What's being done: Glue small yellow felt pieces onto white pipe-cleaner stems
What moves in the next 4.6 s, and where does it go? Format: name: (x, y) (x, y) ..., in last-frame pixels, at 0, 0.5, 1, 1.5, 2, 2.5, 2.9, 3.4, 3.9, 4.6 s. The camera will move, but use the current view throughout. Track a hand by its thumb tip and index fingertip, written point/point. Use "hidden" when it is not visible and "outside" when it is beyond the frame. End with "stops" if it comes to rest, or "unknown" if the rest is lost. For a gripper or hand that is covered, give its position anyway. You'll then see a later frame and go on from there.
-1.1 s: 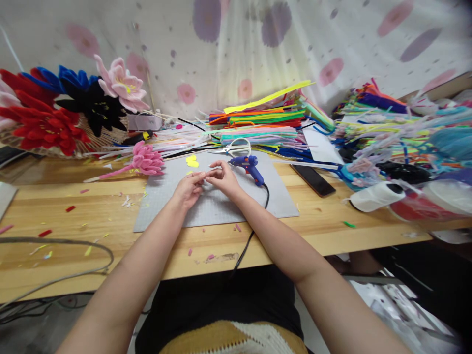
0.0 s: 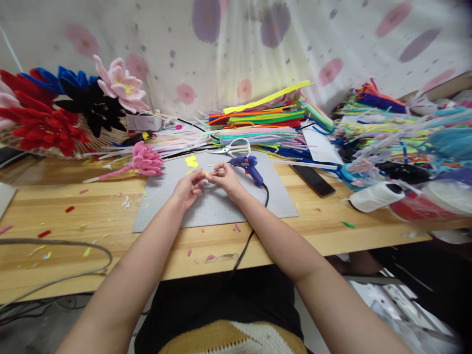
blue hot glue gun: (248, 164) (248, 164) (248, 164) (248, 164) (248, 164) (247, 163) (239, 168) (231, 174) stops
right hand: (207, 178)/(216, 170) (207, 180)/(214, 171) (206, 181)/(213, 171) (207, 181)/(213, 171) (216, 182)/(217, 173) (242, 172)/(245, 169) (231, 176)/(235, 182) (225, 182)/(229, 185) stops

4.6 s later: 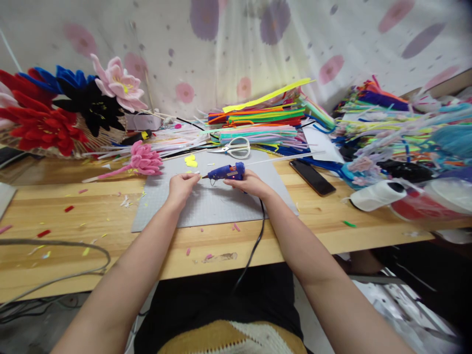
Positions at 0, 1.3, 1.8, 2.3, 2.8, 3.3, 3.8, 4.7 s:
blue hot glue gun: (231, 172) (238, 164) (252, 159) (250, 164) stops
left hand: (202, 176)/(200, 178) (203, 176)/(200, 177) (202, 174)/(199, 177) (201, 173)/(198, 176) (200, 176)/(198, 178) (197, 167)/(196, 173) (194, 168)/(184, 165) (208, 178)/(196, 167)
right hand: (224, 182)/(227, 184) (230, 172)/(235, 179) (243, 165)/(246, 167) (257, 181)/(269, 177) (201, 180)/(205, 178) (202, 180)/(204, 182) (203, 176)/(202, 180) (216, 162)/(220, 167)

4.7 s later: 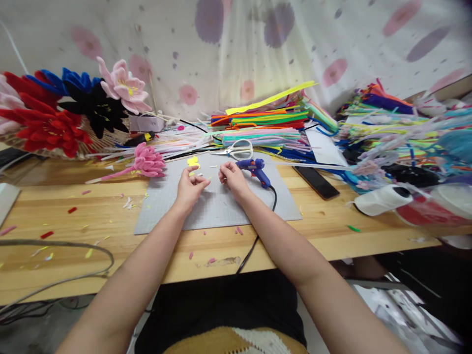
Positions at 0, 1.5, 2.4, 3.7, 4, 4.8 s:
left hand: (212, 181)/(200, 169) (211, 180)/(200, 168) (207, 178)/(195, 165) (209, 172)/(203, 170) (197, 172)/(193, 174) (194, 180)/(194, 183)
right hand: (219, 164)/(223, 170) (212, 170)/(213, 169) (211, 171)/(218, 169) (227, 165)/(228, 169) (215, 168)/(217, 176) (197, 186)/(198, 184)

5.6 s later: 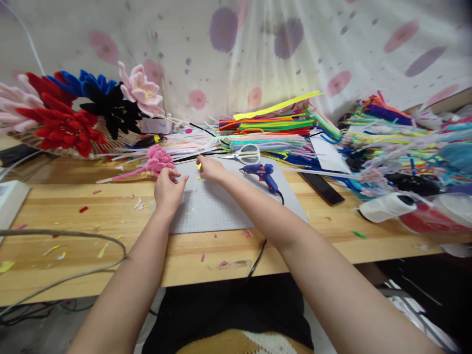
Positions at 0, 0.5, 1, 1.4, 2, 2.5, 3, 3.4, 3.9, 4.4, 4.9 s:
blue hot glue gun: (264, 172) (264, 172) (264, 172) (264, 172) (264, 172) (264, 172) (264, 172) (263, 172) (261, 168) (243, 179) (242, 180)
left hand: (186, 177)/(179, 175) (177, 171)/(182, 177) (205, 179)/(204, 174) (206, 179)/(207, 170) (205, 179)/(206, 169) (207, 181)/(208, 169) (213, 182)/(213, 183) (208, 186)/(209, 188) stops
right hand: (203, 173)/(197, 165) (208, 170)/(202, 161) (228, 176)/(227, 171) (215, 177)/(208, 167) (215, 175)/(207, 165) (226, 176)/(220, 162) (222, 181)/(219, 167) (270, 190)/(275, 194) (251, 174)/(251, 178) (236, 187)/(238, 191) (235, 187)/(236, 189)

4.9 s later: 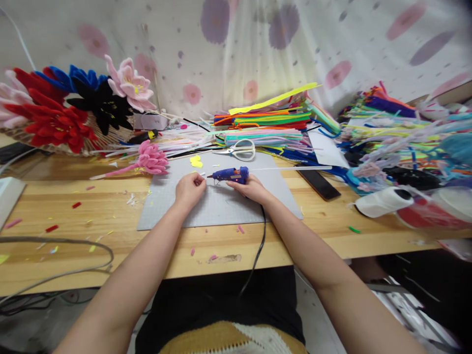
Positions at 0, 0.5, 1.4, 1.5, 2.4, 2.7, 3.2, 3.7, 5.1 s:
blue hot glue gun: (235, 175) (235, 175) (235, 175) (235, 175) (249, 162) stops
short white pipe-cleaner stem: (204, 176) (203, 176) (203, 176) (204, 176) (179, 167) (176, 167) (175, 167) (176, 166) (202, 176)
small yellow felt piece: hidden hidden hidden hidden hidden hidden hidden (192, 163) (210, 178)
left hand: (205, 181)/(204, 184) (204, 181)/(204, 184) (204, 181)/(204, 184) (204, 181)/(204, 184) (182, 167)/(181, 169) (178, 167)/(177, 168) (176, 167)/(176, 169) (177, 166)/(177, 168) (203, 181)/(203, 183)
right hand: (227, 183)/(230, 185) (228, 183)/(229, 184) (228, 182)/(230, 184) (228, 182)/(230, 184) (243, 167)/(248, 168) (252, 181)/(263, 175) (200, 168)/(195, 165) (196, 168)/(189, 164) (207, 178)/(215, 175)

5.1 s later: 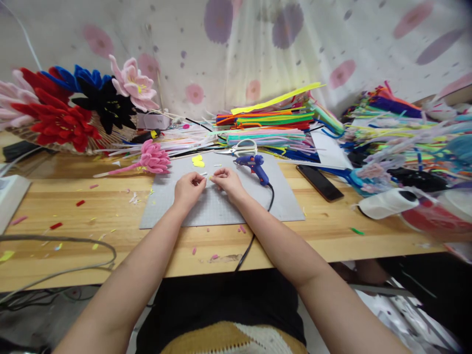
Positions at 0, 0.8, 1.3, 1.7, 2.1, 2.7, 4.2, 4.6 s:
left hand: (205, 180)/(205, 182) (205, 181)/(205, 183) (205, 182)/(205, 185) (206, 183)/(205, 184) (201, 177)/(205, 176) (209, 180)/(207, 182) (209, 175)/(208, 174) (211, 175)/(210, 174)

